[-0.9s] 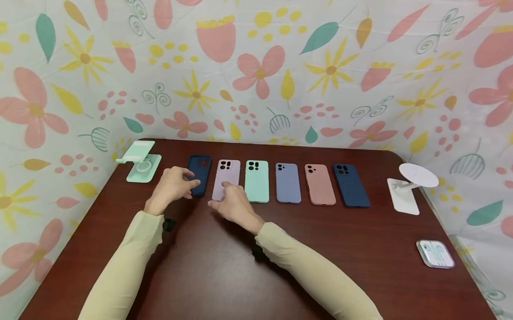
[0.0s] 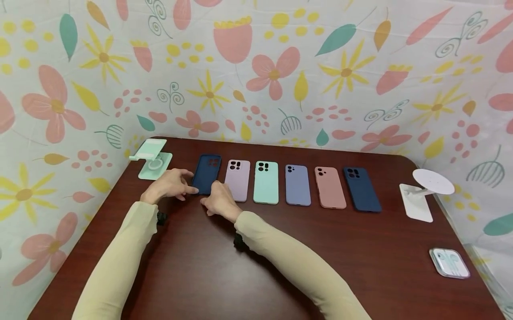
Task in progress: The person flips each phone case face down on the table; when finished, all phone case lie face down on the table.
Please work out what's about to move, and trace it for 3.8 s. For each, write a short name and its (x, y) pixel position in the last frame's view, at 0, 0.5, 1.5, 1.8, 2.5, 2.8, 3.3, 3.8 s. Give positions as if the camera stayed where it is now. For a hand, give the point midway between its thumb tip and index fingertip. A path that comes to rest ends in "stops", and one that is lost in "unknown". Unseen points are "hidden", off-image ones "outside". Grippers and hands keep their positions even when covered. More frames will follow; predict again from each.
right hand: (214, 197) (220, 185) (212, 184) (212, 183) (208, 193) (207, 192) (210, 195) (216, 190)

